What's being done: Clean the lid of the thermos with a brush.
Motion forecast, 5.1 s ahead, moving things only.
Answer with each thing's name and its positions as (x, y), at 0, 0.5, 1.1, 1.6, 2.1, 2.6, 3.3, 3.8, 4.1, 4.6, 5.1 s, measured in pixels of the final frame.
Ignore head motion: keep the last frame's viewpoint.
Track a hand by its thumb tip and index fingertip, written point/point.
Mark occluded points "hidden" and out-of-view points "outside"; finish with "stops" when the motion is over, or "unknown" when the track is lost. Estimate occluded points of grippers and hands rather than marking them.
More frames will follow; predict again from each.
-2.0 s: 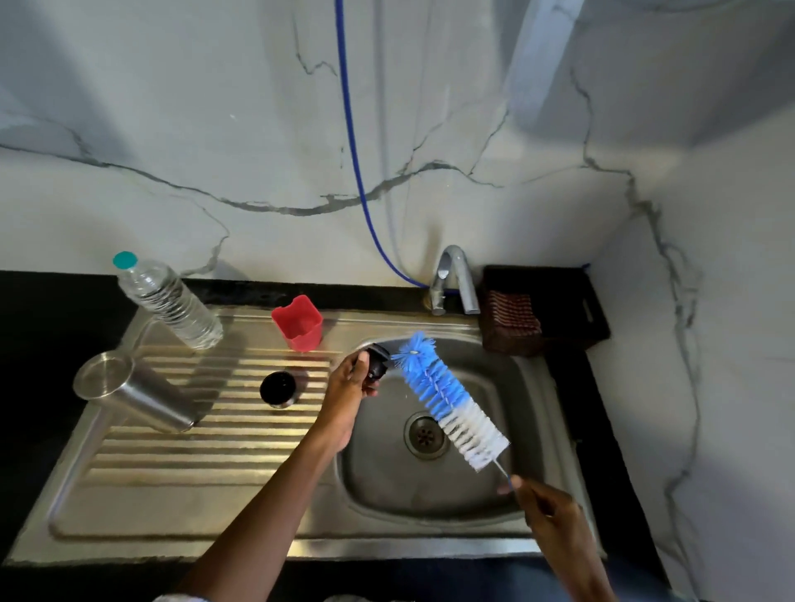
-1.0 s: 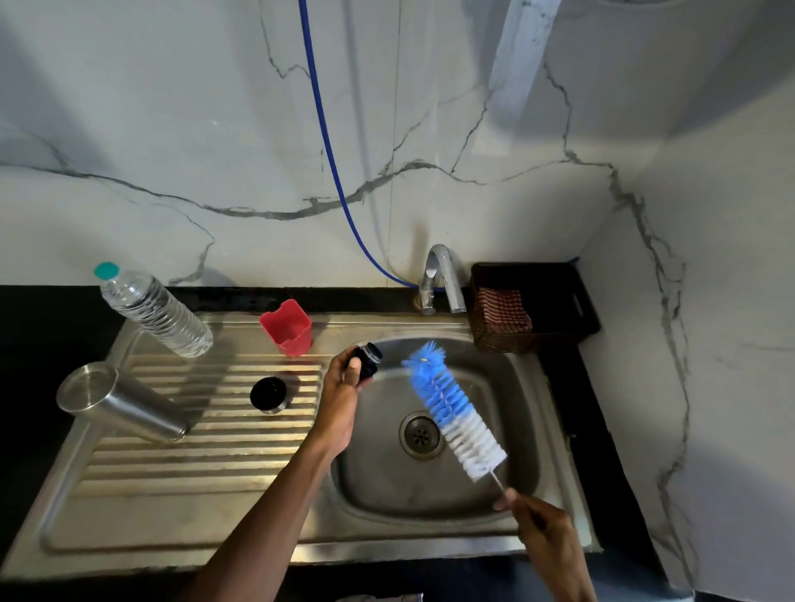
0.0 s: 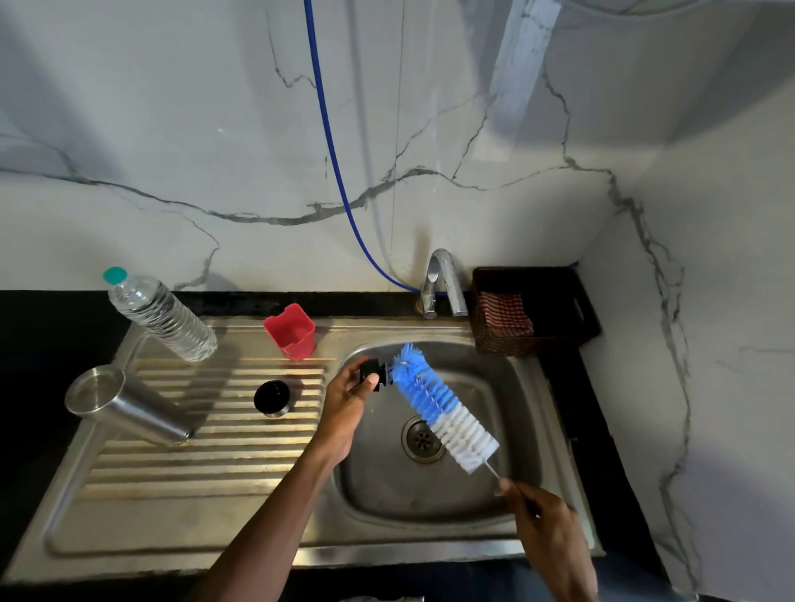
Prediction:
blue and white bottle brush: (447, 416) (437, 418) (430, 391) (426, 391) (432, 409) (446, 408) (432, 393) (429, 402) (445, 421) (445, 413) (441, 396)
black thermos stopper: (374, 374) (371, 374) (385, 381) (381, 376) (388, 389) (384, 368) (394, 394) (391, 400) (386, 377) (386, 369) (395, 374)
left hand: (377, 380)/(374, 361) (381, 390)/(378, 362) (394, 389)/(397, 369) (391, 384)/(393, 365) (381, 372)/(392, 369) (379, 365)/(384, 354) (398, 375)/(410, 383) (391, 375)/(407, 395) (379, 366)/(393, 375) (388, 377)/(382, 362) (388, 382)/(390, 376)
right hand: (504, 476)/(499, 480) (501, 480)/(497, 475) (484, 456)/(487, 461) (478, 459)/(476, 466) (480, 482)/(474, 492) (489, 484)/(482, 498) (483, 467)/(481, 472) (480, 476)/(476, 480) (499, 499)/(487, 509) (487, 493)/(476, 509) (478, 475)/(470, 489)

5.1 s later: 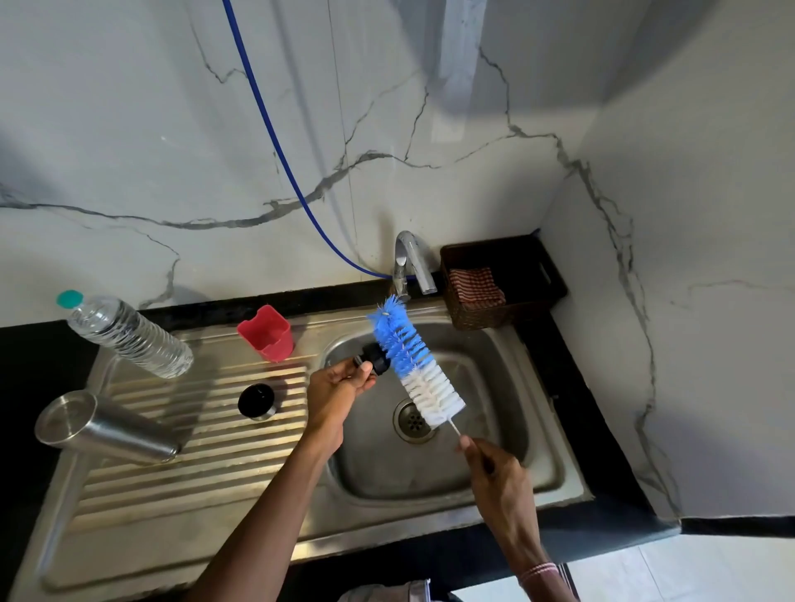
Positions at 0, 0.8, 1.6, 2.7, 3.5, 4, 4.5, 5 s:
blue and white bottle brush: (420, 372) (416, 407) (392, 365) (400, 364) (404, 374) (404, 365) (409, 375) (406, 367)
black thermos stopper: (374, 359) (356, 349) (353, 364) (345, 344) (348, 352) (353, 354) (364, 370) (364, 367)
left hand: (368, 367)/(369, 361) (361, 365)/(356, 346) (379, 375)/(363, 350) (355, 358)/(342, 333) (340, 357)/(346, 337) (344, 357)/(354, 338) (365, 373)/(375, 353) (362, 371)/(370, 353)
right hand: (464, 442)/(459, 456) (470, 475)/(465, 476) (445, 429)/(441, 443) (455, 421)/(452, 434) (464, 428)/(458, 439) (457, 424)/(453, 436) (463, 430)/(457, 451) (461, 422)/(451, 441)

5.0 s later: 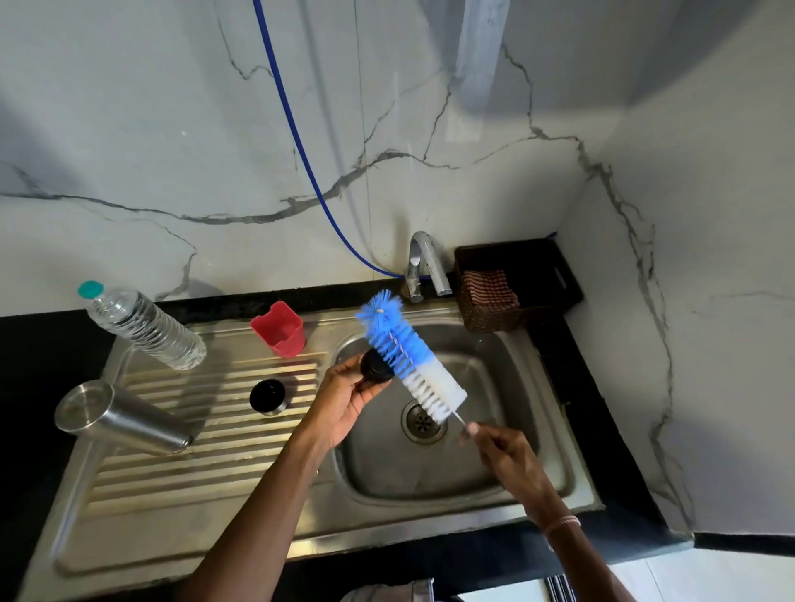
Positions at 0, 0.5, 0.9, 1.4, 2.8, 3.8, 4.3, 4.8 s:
blue and white bottle brush: (419, 367) (401, 367) (416, 382) (416, 385) (400, 396) (344, 401) (329, 406) (327, 407)
black thermos stopper: (376, 366) (365, 370) (354, 368) (358, 365) (305, 373) (212, 450) (178, 454) (192, 441)
left hand: (374, 371)/(383, 352) (361, 368)/(376, 367) (347, 366)/(360, 369) (361, 372)/(360, 356) (313, 380)/(323, 374) (279, 451)/(259, 432) (254, 454)/(230, 441) (258, 450)/(237, 419)
right hand: (472, 426)/(462, 444) (463, 421)/(465, 420) (475, 439)/(479, 435) (474, 446)/(475, 446) (455, 454)/(449, 468) (403, 449)/(402, 468) (388, 450)/(383, 460) (384, 453)/(381, 467)

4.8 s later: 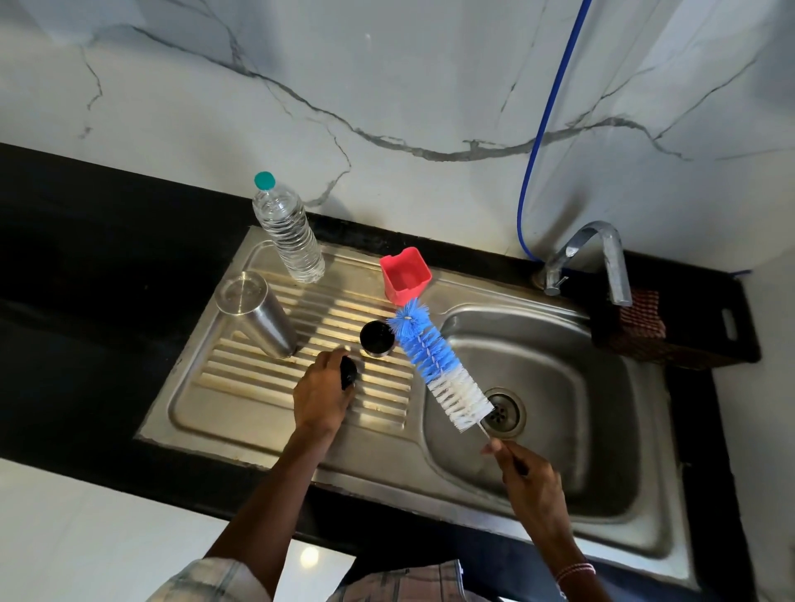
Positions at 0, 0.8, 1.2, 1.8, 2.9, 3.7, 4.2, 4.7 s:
blue and white bottle brush: (445, 375) (478, 363) (455, 267) (421, 251) (420, 257) (512, 323) (517, 409) (532, 412)
steel thermos cup lid with black lining: (378, 339) (379, 334) (366, 325) (365, 318) (356, 328) (400, 325) (451, 342) (478, 350)
left hand: (357, 386)/(346, 350) (380, 356)/(384, 354) (370, 346)/(370, 335) (367, 339)/(362, 328) (363, 347)/(357, 342) (389, 327)/(389, 336) (446, 337)/(456, 346) (478, 345)/(493, 347)
right hand: (495, 445)/(486, 456) (526, 435)/(515, 446) (536, 307)/(535, 299) (442, 201)/(436, 212) (446, 214)/(442, 227) (588, 392)/(584, 380) (570, 500)/(554, 501) (574, 506)/(567, 511)

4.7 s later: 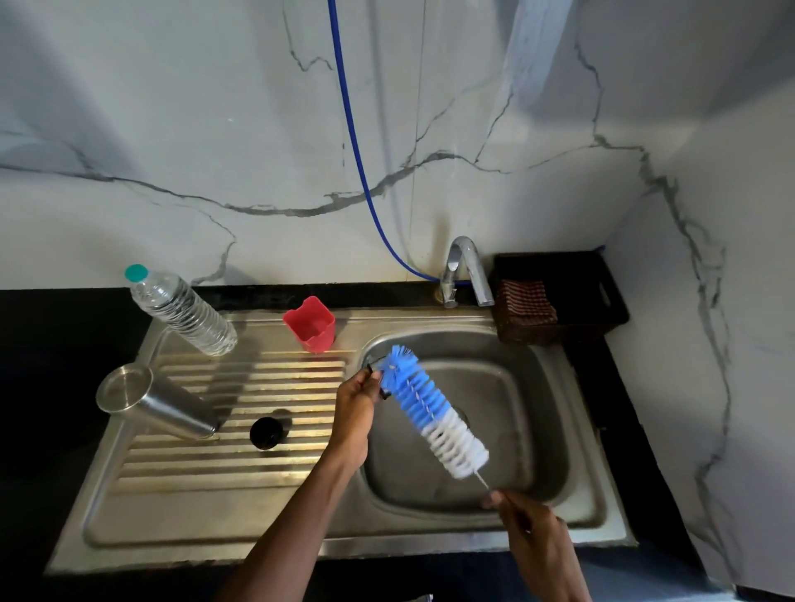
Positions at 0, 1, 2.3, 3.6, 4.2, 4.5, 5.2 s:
blue and white bottle brush: (439, 422) (448, 398) (424, 409) (432, 379) (439, 404) (430, 373) (472, 390)
steel thermos cup lid with black lining: (381, 377) (394, 364) (373, 364) (376, 370) (373, 370) (393, 381) (376, 370)
left hand: (378, 374)/(393, 371) (383, 373)/(393, 372) (375, 388)/(380, 377) (359, 369)/(373, 362) (357, 372)/(371, 364) (375, 379)/(388, 370) (385, 369)/(378, 364)
right hand: (490, 501)/(484, 508) (496, 479)/(486, 487) (480, 482)/(474, 494) (484, 442)/(481, 466) (492, 468)/(487, 488) (479, 440)/(476, 460) (522, 464)/(514, 477)

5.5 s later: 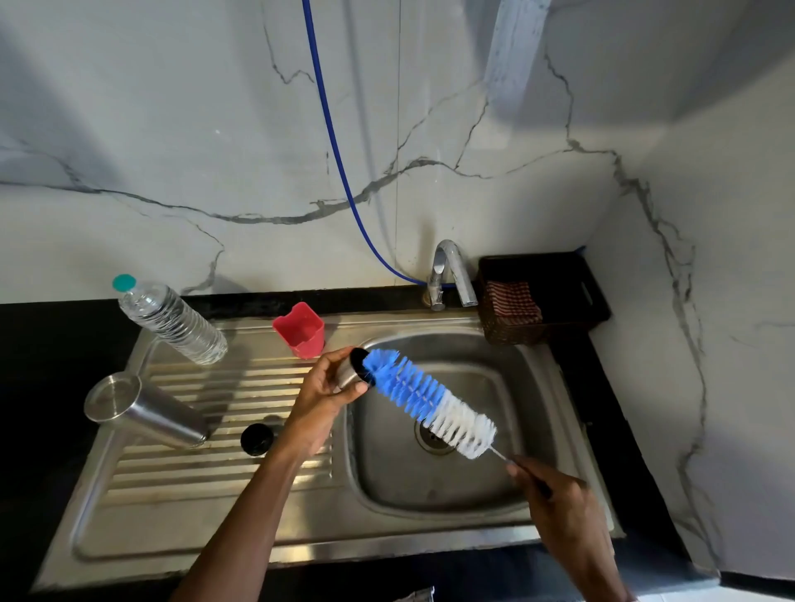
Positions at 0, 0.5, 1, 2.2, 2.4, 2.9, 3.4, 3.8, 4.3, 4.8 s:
blue and white bottle brush: (439, 410) (407, 418) (401, 416) (392, 399) (394, 404) (393, 400) (390, 393) (388, 396) (381, 404) (389, 397)
steel thermos cup lid with black lining: (354, 369) (355, 372) (370, 368) (358, 356) (357, 364) (361, 350) stops
left hand: (367, 390)/(357, 356) (351, 348)/(358, 361) (369, 350)/(382, 355) (365, 344)/(368, 343) (365, 352)/(368, 356) (365, 336)/(363, 344) (362, 337)/(359, 345) (360, 342)/(364, 343) (360, 339)/(360, 345) (359, 339)/(357, 351)
right hand: (508, 470)/(509, 456) (536, 494)/(496, 453) (447, 515)/(439, 502) (452, 463)/(443, 470) (476, 495)/(461, 477) (456, 491)/(448, 477) (445, 481)/(448, 473) (445, 457)/(432, 472) (435, 471)/(425, 482) (439, 490)/(444, 477)

